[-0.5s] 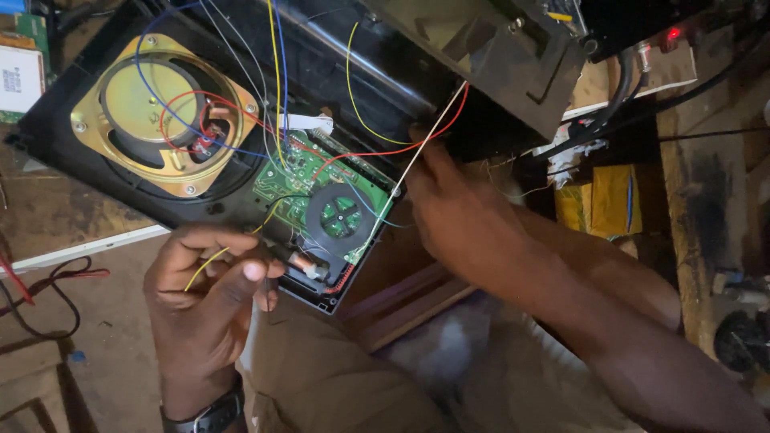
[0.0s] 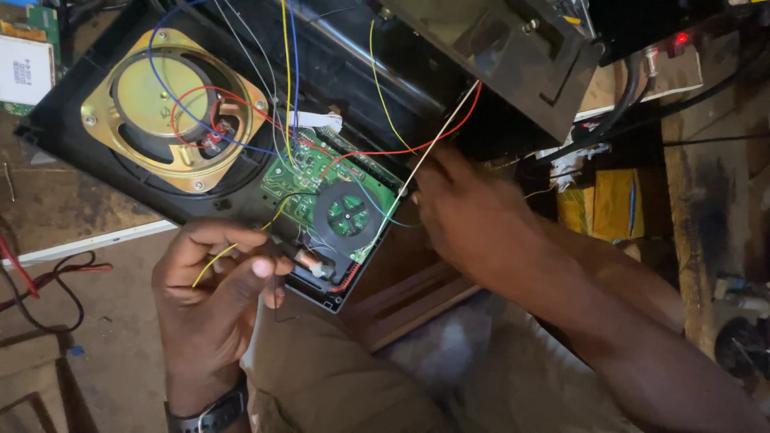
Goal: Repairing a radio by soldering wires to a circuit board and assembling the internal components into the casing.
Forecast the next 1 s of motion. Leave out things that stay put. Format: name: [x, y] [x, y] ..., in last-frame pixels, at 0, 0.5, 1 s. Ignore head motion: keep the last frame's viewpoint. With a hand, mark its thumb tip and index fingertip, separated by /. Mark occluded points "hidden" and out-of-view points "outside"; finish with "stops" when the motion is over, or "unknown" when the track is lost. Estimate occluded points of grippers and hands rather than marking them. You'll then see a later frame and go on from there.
right hand: [424, 200]/[427, 184] [436, 224]/[432, 198] [751, 20]/[680, 47]

